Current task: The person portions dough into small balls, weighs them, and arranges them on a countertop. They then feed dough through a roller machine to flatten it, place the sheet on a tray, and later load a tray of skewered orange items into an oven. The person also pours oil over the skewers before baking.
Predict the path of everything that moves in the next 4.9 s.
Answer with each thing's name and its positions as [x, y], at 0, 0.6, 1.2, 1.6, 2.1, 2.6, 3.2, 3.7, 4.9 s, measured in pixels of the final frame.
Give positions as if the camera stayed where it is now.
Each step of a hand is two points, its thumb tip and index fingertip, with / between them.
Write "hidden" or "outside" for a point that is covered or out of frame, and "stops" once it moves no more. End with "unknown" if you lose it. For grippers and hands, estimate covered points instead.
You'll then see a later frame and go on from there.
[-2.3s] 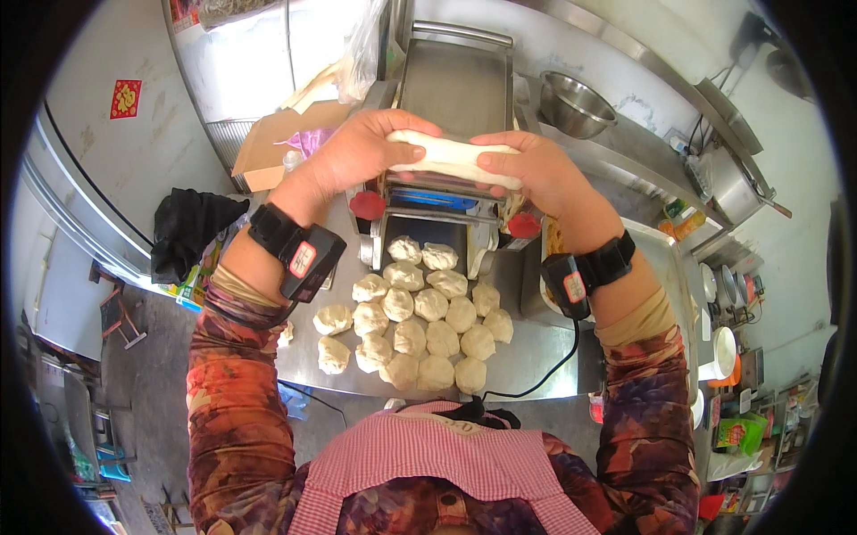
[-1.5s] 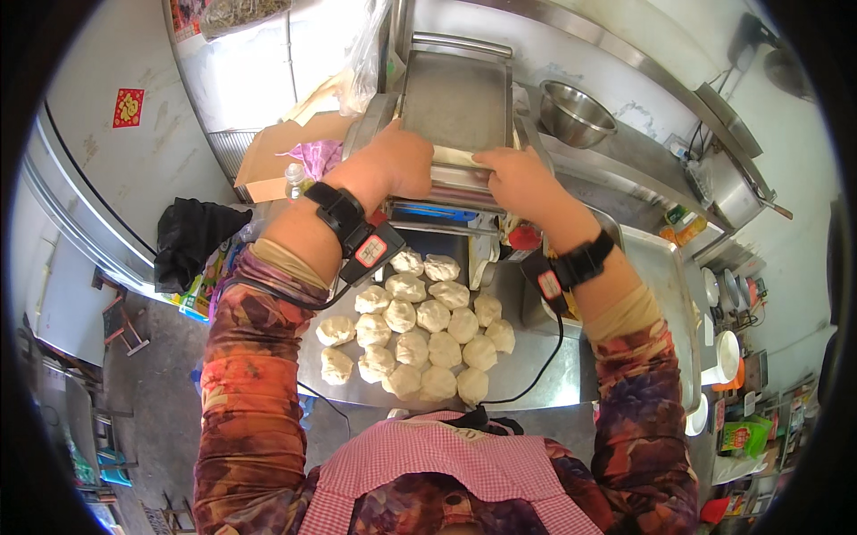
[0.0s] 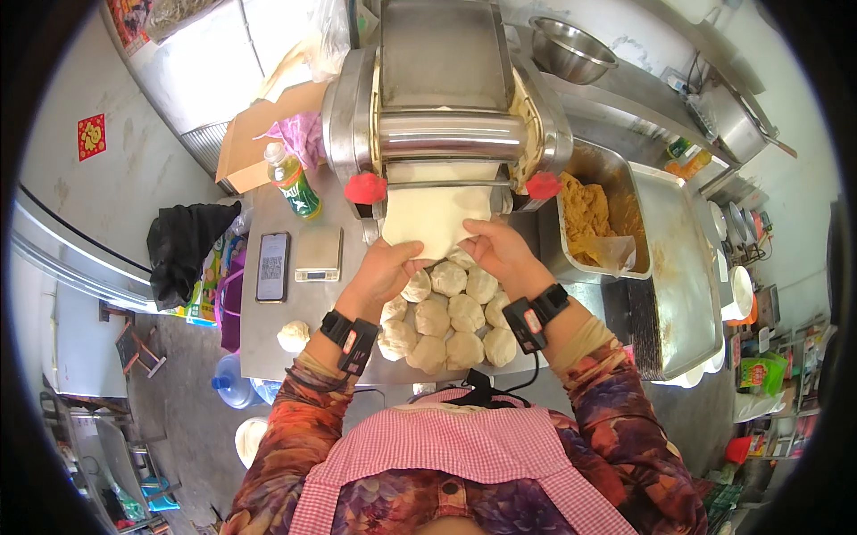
dough piece flattened into a sheet: [437, 214] [454, 251] [659, 361] [701, 301] [665, 328] [662, 334] [670, 326] [669, 323] [664, 333]
left hand: [420, 242]/[427, 219] [438, 314]/[449, 285] [618, 369]/[610, 327] [685, 306]/[686, 297] [655, 379]/[668, 364] [650, 304]/[645, 299] [649, 298]/[648, 294] [633, 328]/[638, 321] [614, 342]/[617, 337]
right hand: [466, 221]/[460, 206] [505, 276]/[489, 244] [707, 372]/[678, 343] [726, 319]/[718, 304] [686, 366]/[678, 352] [689, 355]/[688, 348] [655, 361]/[653, 340] [653, 346]/[649, 325] [680, 352]/[682, 347]

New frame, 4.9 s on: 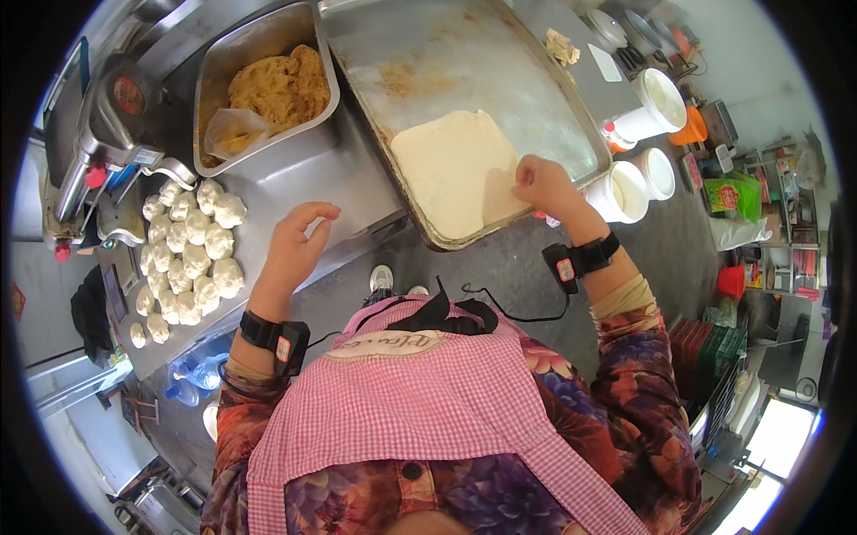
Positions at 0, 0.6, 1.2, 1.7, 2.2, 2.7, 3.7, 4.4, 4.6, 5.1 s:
white dough ball: [228, 277] [228, 277] [228, 277] [226, 269] [232, 280] [181, 278] [94, 294] [56, 262] [37, 199] [53, 221]
left hand: [323, 225]/[332, 216] [322, 234]/[330, 224] [278, 275]/[283, 265] [242, 265]/[225, 249] [242, 291]/[242, 272] [190, 273]/[201, 250] [112, 272]/[116, 245] [68, 258]/[64, 240] [40, 206]/[37, 194] [61, 226]/[58, 206]
right hand: [519, 191]/[524, 182] [473, 140]/[478, 117] [457, 240]/[442, 219] [492, 190]/[486, 168] [443, 212]/[432, 193] [249, 258]/[235, 226] [108, 266]/[107, 253] [77, 223]/[78, 207] [52, 162]/[58, 138] [72, 192]/[74, 175]

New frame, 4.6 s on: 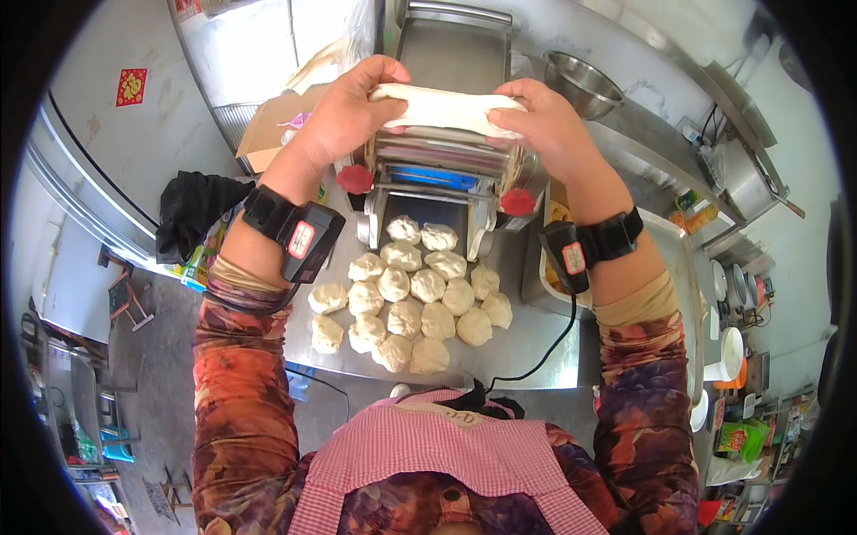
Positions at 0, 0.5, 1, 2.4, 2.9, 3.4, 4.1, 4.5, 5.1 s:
white dough ball: [447, 110] [436, 160] [449, 292] hidden hidden hidden hidden hidden hidden
left hand: [405, 107]/[412, 88] [395, 159]/[406, 136] [410, 292]/[428, 269] [575, 530]/[579, 523] outside outside outside outside outside
right hand: [493, 115]/[492, 97] [476, 172]/[475, 154] [477, 297]/[469, 282] unknown

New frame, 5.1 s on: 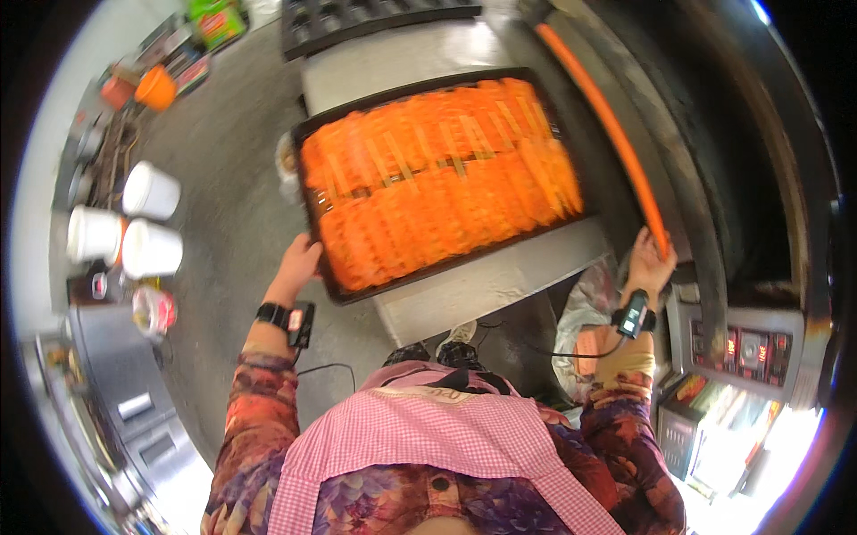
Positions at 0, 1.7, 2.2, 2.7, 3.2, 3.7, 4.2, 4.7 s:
oven door with orange handle: [629, 134] [688, 97] stops
left hand: [318, 244]/[319, 245] [311, 308]/[301, 299] [232, 422]/[232, 412] [176, 450]/[176, 442] [161, 479]/[162, 475] [116, 452]/[115, 453] [110, 441]/[111, 448] [110, 439]/[112, 447]
right hand: [673, 243]/[669, 236] [736, 221]/[734, 198] [530, 242]/[545, 239] [115, 276]/[109, 272] [51, 329]/[52, 324] [49, 355]/[50, 353] [52, 352]/[52, 350] [53, 350]/[52, 346]

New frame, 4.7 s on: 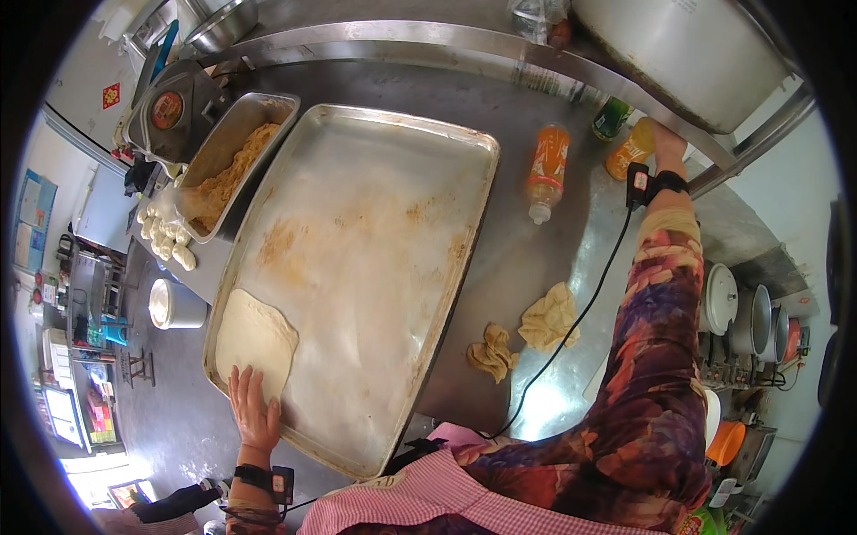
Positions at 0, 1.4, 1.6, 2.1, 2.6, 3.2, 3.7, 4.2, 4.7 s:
plastic bottle of yellow oil: [632, 147] outside outside outside outside outside outside outside outside
left hand: [273, 403]/[257, 375] outside outside outside outside outside outside outside unknown
right hand: [647, 113]/[656, 108] outside outside unknown

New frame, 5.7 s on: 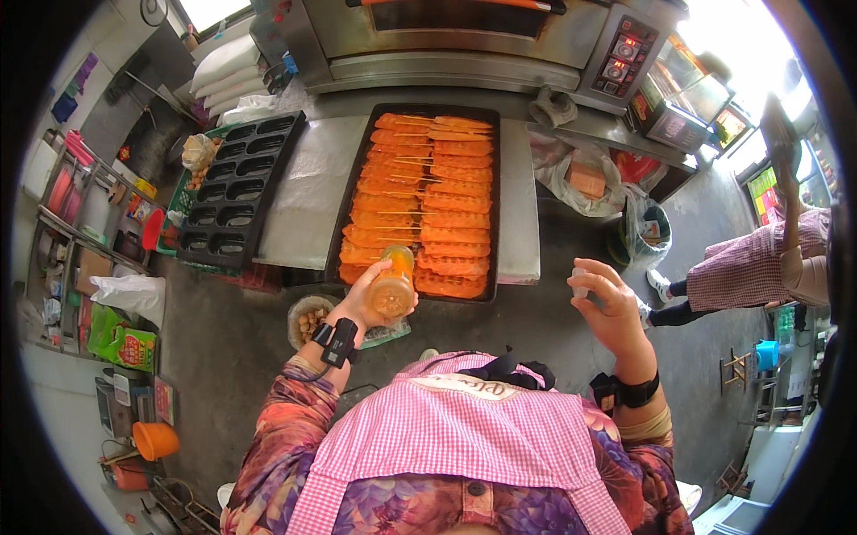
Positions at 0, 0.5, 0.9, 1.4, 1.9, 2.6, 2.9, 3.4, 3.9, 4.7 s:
plastic bottle of yellow oil: [392, 285] [415, 218] [404, 243] [399, 296] [359, 351] outside outside outside outside hidden
small translucent bottle cap: [583, 284] [618, 305] [616, 308] [570, 318] [474, 327] outside outside outside outside hidden
left hand: [385, 258]/[407, 278] [400, 202]/[433, 214] [386, 225]/[421, 238] [388, 275]/[406, 283] [376, 376]/[349, 348] outside outside outside outside outside
right hand: [580, 303]/[575, 284] [613, 320]/[612, 303] [611, 324]/[611, 307] [568, 330]/[562, 316] [475, 345]/[462, 314] outside outside outside outside unknown

